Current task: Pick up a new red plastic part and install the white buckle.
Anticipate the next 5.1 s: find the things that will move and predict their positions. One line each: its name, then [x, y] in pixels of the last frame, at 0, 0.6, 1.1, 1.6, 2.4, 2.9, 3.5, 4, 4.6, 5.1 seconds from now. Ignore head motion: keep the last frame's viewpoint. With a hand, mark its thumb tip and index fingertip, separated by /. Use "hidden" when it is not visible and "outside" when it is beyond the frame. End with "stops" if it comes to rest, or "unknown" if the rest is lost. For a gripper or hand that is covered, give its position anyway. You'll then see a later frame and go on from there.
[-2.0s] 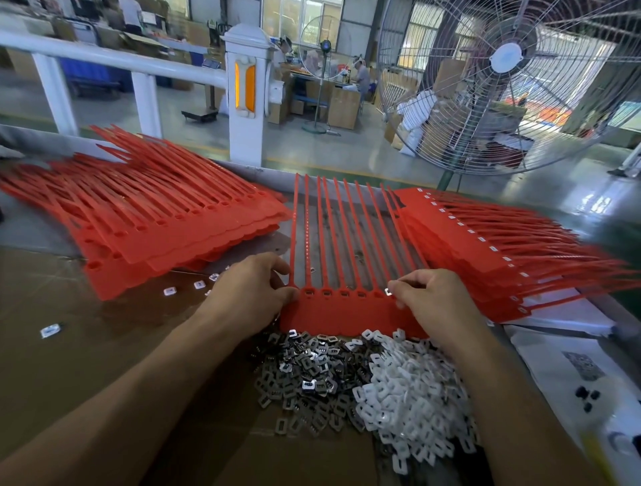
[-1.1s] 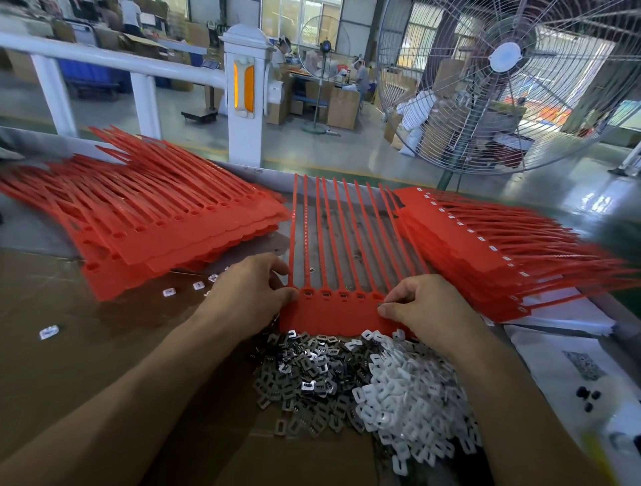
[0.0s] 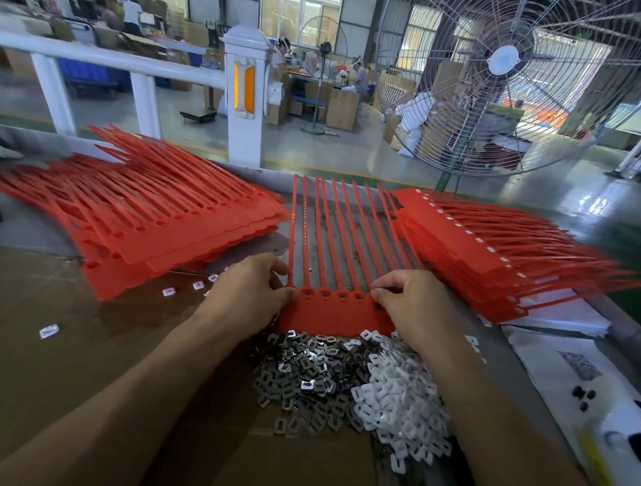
small metal clip: [374, 294] [378, 293] [378, 299] [376, 297] [391, 293] stops
right hand: [375, 287]/[371, 283] [383, 287]/[373, 283] [372, 299]/[377, 309] [374, 299]/[374, 297] [392, 288]/[387, 288] [394, 290]/[387, 287] [392, 289]/[389, 292] [402, 294]/[386, 293] [404, 294]/[389, 295] [397, 294]/[381, 294]

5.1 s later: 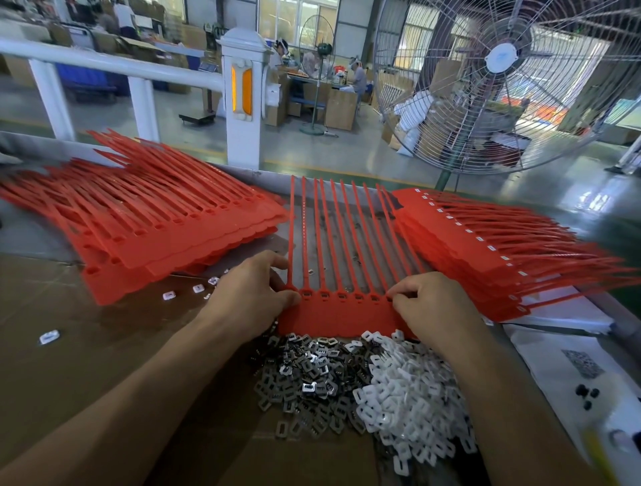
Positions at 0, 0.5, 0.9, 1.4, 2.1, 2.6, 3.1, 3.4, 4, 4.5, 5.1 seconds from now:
small metal clip: hidden hidden [326, 338] [332, 326] [406, 281] [407, 294] stops
right hand: [398, 293]/[381, 295] [351, 310]/[346, 309] [325, 338]/[323, 333] [331, 324]/[334, 327] [409, 272]/[407, 275] [413, 285]/[409, 293] [408, 290]/[407, 301] [406, 290]/[407, 297] [401, 269]/[397, 278] [319, 334]/[320, 330] [316, 335]/[320, 333]

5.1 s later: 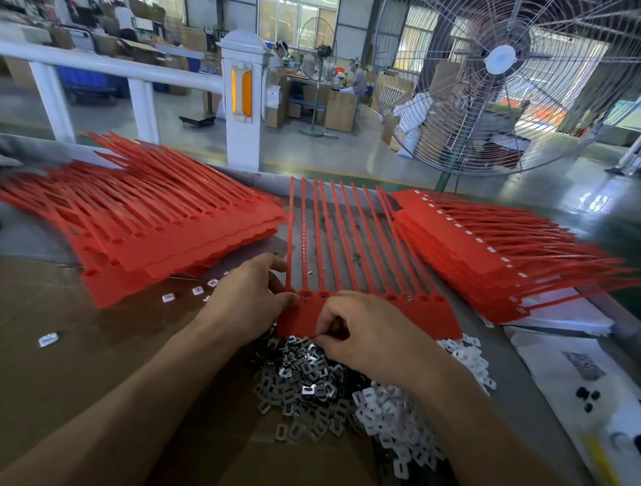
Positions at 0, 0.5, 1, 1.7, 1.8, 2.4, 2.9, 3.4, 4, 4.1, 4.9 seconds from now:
small metal clip: [317, 341] [322, 333] [368, 285] [421, 294] [421, 294] [422, 296] hidden hidden hidden hidden [423, 298]
right hand: [315, 337]/[319, 335] [322, 331]/[321, 329] [372, 282]/[365, 284] [425, 288]/[418, 288] [425, 289]/[417, 289] [427, 291]/[419, 290] [411, 283]/[412, 287] [409, 290]/[409, 291] [372, 295]/[372, 298] [352, 310]/[352, 312] [320, 339]/[327, 338]

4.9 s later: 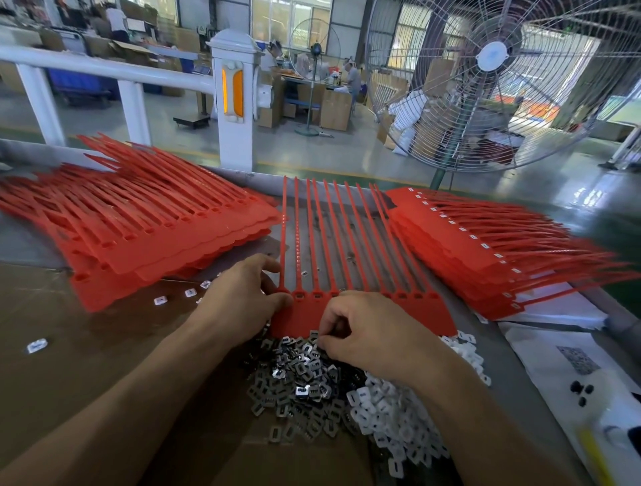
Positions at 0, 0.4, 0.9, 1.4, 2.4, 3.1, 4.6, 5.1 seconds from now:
small metal clip: hidden hidden hidden [312, 345] [439, 290] [433, 292] hidden hidden
right hand: [314, 340]/[322, 338] [324, 327]/[329, 328] [314, 336]/[317, 334] [308, 345]/[313, 339] [441, 282]/[438, 295] [433, 286]/[433, 300] [387, 382]/[382, 339] [377, 321]/[378, 325]

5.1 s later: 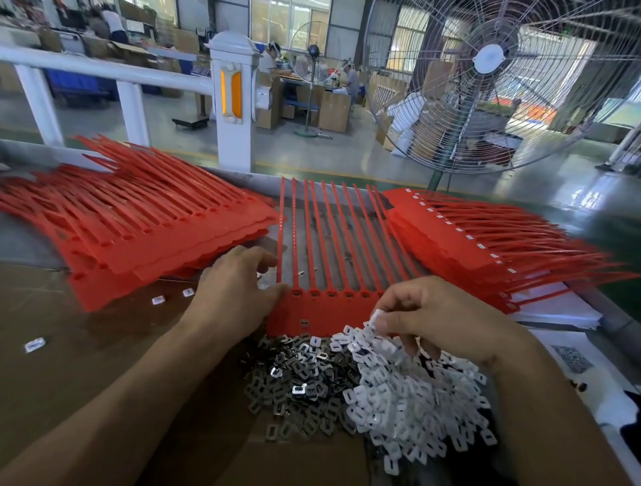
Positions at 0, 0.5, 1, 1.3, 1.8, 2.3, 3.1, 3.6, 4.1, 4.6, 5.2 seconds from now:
white plastic buckle: [376, 319] [331, 285] [327, 281] [322, 280] [323, 275] [288, 268] [276, 292] [278, 291] [279, 298] [280, 298] hidden
white plastic buckle: [380, 314] [340, 278] [338, 274] [336, 273] [339, 270] [348, 274] [344, 285] [342, 286] [342, 286] [346, 283] [332, 277]
left hand: [290, 283]/[279, 255] [328, 297]/[325, 279] [326, 291]/[326, 277] [326, 287]/[325, 278] [325, 285]/[324, 275] [293, 268]/[292, 265] [280, 292]/[281, 285] [280, 273]/[274, 289] [283, 287]/[276, 297] [284, 284]/[273, 294] [328, 289]/[331, 269]
right hand: [373, 321]/[374, 325] [333, 286]/[328, 293] [331, 280]/[327, 289] [332, 276]/[330, 293] [331, 270]/[326, 289] [341, 272]/[334, 279] [337, 282]/[334, 295] [335, 284]/[334, 299] [334, 284]/[332, 297] [337, 279]/[332, 294] [331, 274]/[321, 286]

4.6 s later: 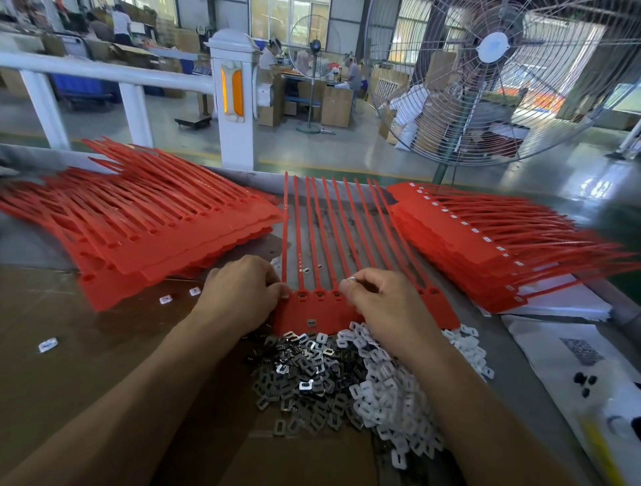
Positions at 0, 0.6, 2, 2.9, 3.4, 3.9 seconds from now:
white plastic buckle: [351, 280] [336, 274] [301, 291] hidden hidden hidden
white plastic buckle: hidden [345, 270] [350, 270] [339, 279] [333, 279] [323, 286]
left hand: [288, 281]/[279, 292] [332, 286]/[335, 265] [305, 283]/[299, 280] [308, 303]/[305, 307] [300, 298]/[312, 299] [299, 294]/[311, 290]
right hand: [342, 275]/[336, 290] [335, 271]/[325, 282] [351, 267]/[337, 282] [341, 277]/[335, 276] [335, 276]/[327, 278] [326, 283]/[317, 276]

